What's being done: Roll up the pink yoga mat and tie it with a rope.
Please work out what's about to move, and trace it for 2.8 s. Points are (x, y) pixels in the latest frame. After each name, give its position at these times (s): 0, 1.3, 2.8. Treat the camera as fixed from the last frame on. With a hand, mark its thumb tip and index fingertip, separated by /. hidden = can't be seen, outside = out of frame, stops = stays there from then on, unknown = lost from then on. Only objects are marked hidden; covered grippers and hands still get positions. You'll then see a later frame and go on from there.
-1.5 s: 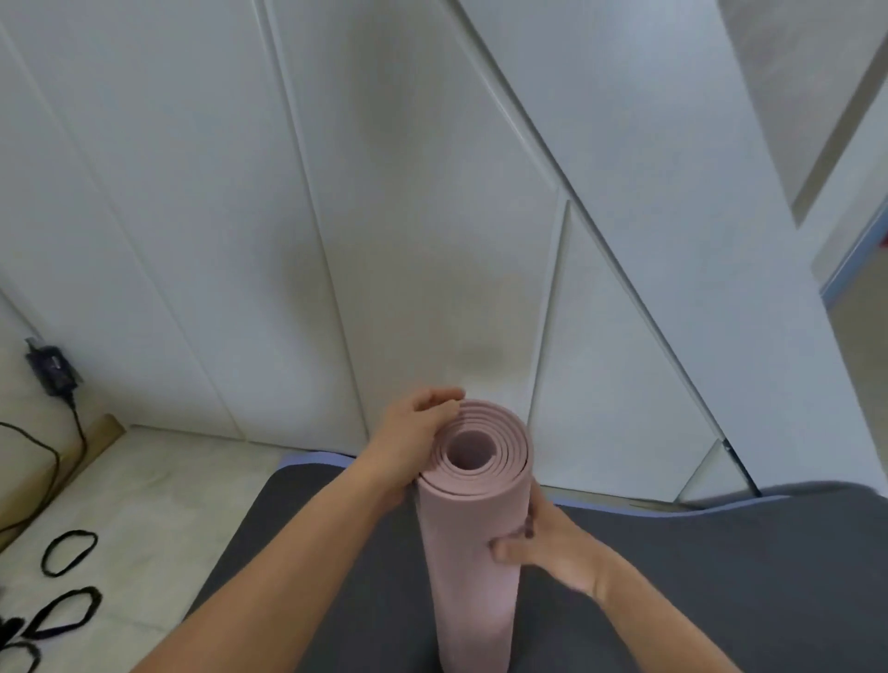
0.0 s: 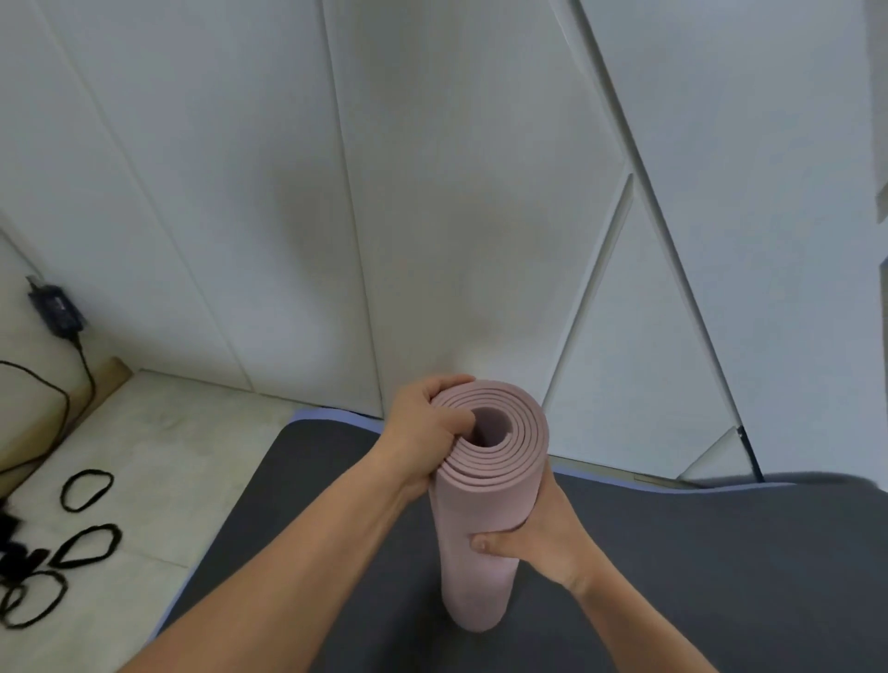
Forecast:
rolled pink yoga mat: (483, 506) (91, 405) outside
left hand: (469, 436)/(474, 388) (71, 395)/(37, 322) outside
right hand: (464, 547)/(502, 441) (128, 383)/(172, 343) outside/(26, 248)

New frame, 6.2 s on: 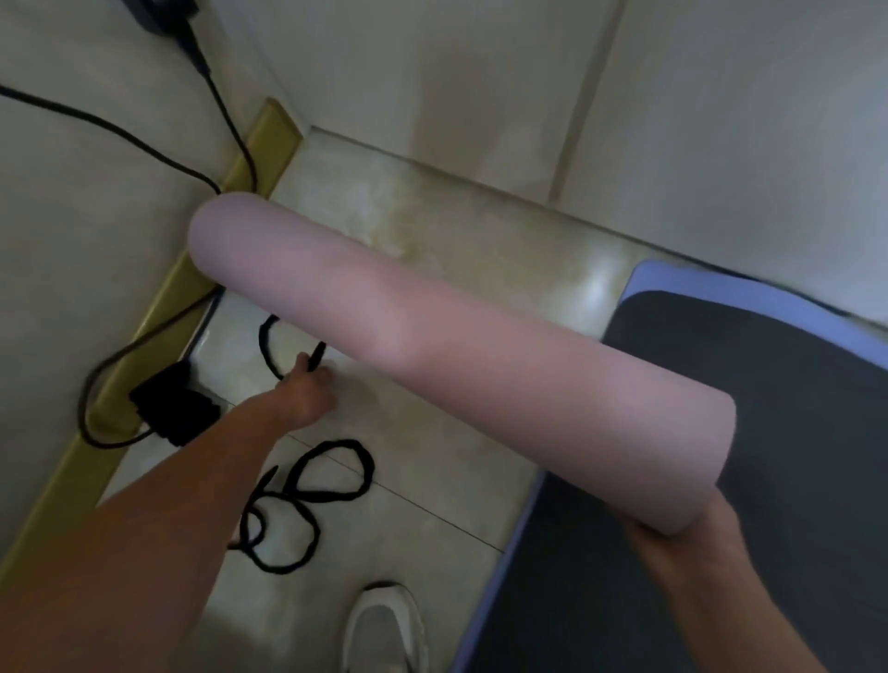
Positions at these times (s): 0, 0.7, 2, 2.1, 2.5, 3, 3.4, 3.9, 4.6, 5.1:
rolled pink yoga mat: (451, 354) (426, 382) hidden hidden hidden hidden hidden hidden hidden hidden
black rope loop: (291, 347) (111, 472) hidden hidden hidden hidden hidden hidden hidden hidden
left hand: (328, 401)/(321, 380) (245, 427)/(240, 400) unknown
right hand: (663, 426)/(653, 427) (709, 461)/(751, 420) unknown

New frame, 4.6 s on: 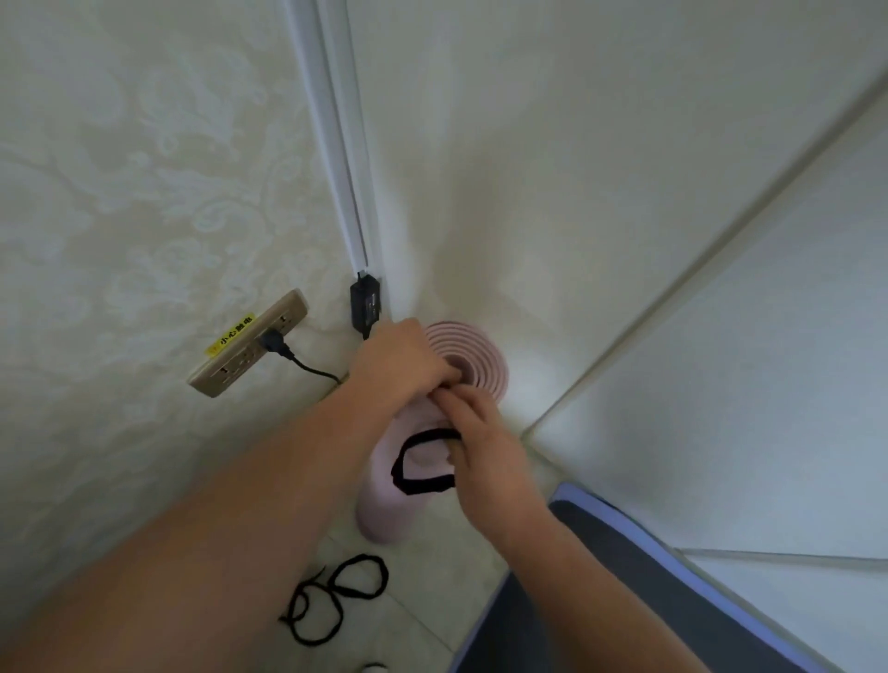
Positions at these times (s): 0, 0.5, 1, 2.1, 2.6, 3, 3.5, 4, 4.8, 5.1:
rolled pink yoga mat: (427, 423) (421, 509) (400, 518) (369, 485) (362, 499) (362, 499) (362, 499) (488, 503) hidden hidden
black rope loop: (425, 462) (505, 438) (429, 496) (355, 540) (371, 556) (407, 549) (388, 530) (511, 566) hidden hidden
left hand: (458, 369)/(419, 353) (424, 485)/(432, 421) (400, 477)/(400, 440) (304, 470)/(331, 470) (299, 505)/(291, 529) unknown
right hand: (448, 437)/(427, 389) (496, 388)/(482, 413) (433, 446)/(433, 463) (382, 540)/(424, 488) (425, 517)/(423, 502) (422, 542)/(429, 535) (425, 512)/(434, 485) (569, 540)/(533, 482) unknown

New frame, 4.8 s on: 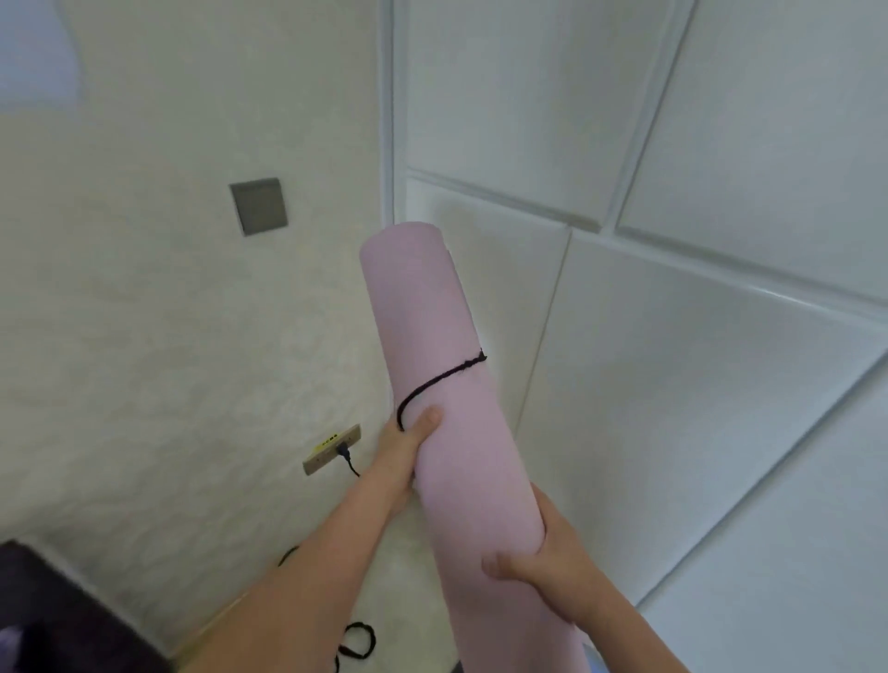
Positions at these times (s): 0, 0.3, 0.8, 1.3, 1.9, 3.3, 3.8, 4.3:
rolled pink yoga mat: (465, 458) (472, 454) (488, 476) (502, 484) (487, 400) (493, 410) (513, 407) (483, 403)
black rope loop: (438, 379) (432, 390) (389, 425) (394, 455) (447, 303) (483, 369) (508, 383) (490, 462)
left hand: (444, 397)/(436, 402) (380, 328)/(369, 324) (385, 472)/(438, 386) (440, 353)/(434, 331) (449, 333)/(450, 348) (441, 322)/(465, 343) (490, 365)/(491, 378) (490, 419)/(468, 373)
right hand: (486, 576)/(501, 486) (517, 598)/(544, 466) (532, 539)/(533, 435) (546, 544)/(553, 446) (494, 478)/(519, 400) (499, 492)/(522, 431) (509, 476)/(535, 413) (510, 371)/(541, 329)

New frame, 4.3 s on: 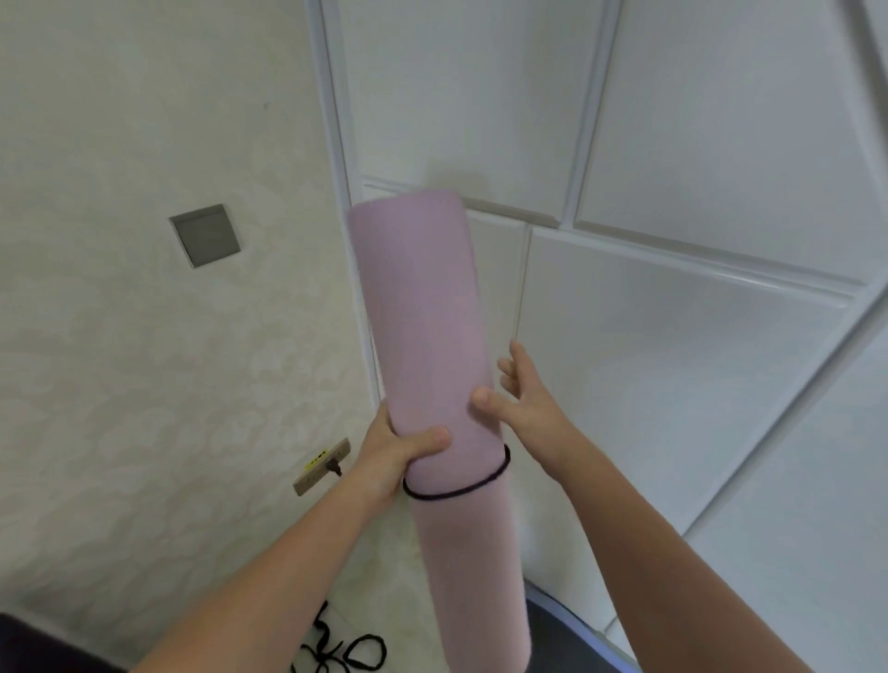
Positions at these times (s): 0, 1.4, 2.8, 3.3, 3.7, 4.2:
rolled pink yoga mat: (447, 430) (399, 506) (384, 442) (386, 446) stops
black rope loop: (459, 490) (395, 552) (381, 480) (384, 486) stops
left hand: (456, 445)/(434, 395) (377, 464)/(380, 461) (360, 408)/(364, 406) (364, 414)/(359, 417) (365, 414)/(354, 417) (368, 425)/(364, 434)
right hand: (465, 398)/(504, 342) (407, 461)/(397, 463) (377, 399)/(394, 401) (374, 437)/(380, 418) (373, 438)/(382, 411) (380, 442)/(391, 411)

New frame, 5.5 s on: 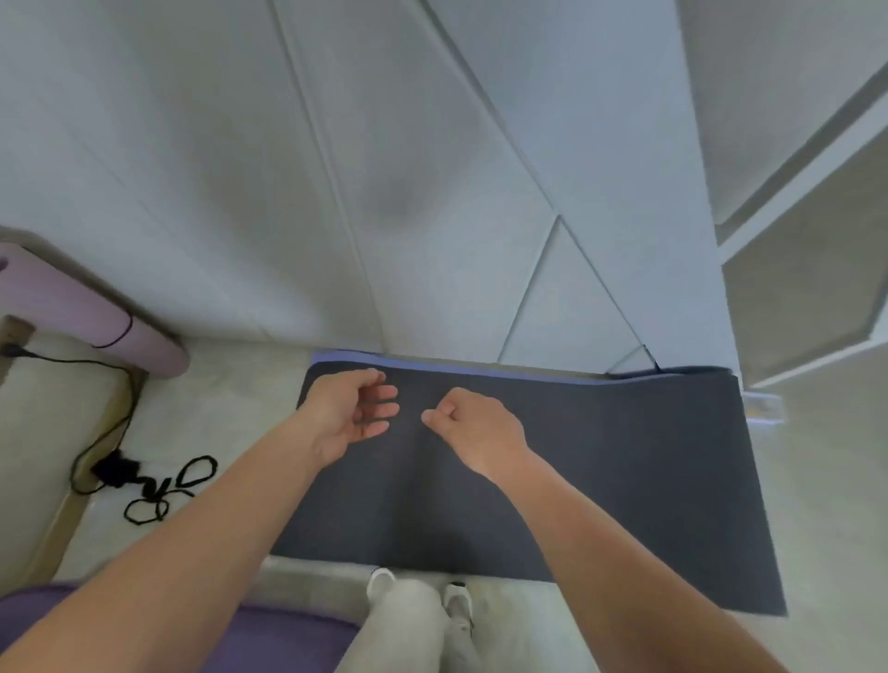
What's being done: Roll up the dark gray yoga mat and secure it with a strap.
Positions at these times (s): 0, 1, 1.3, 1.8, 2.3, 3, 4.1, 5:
dark gray yoga mat: (527, 479) (527, 479) (619, 479) (633, 483) (642, 458) (537, 479) outside hidden
left hand: (372, 376)/(386, 383) (691, 448)/(690, 449) (706, 457)/(706, 459) (704, 467)/(707, 467) (709, 472)/(740, 448) (599, 413)/(537, 414) outside unknown
right hand: (426, 407)/(440, 415) (745, 512)/(749, 511) (750, 519)/(782, 515) (734, 511)/(769, 510) (712, 525)/(717, 496) (675, 529)/(660, 493) outside unknown

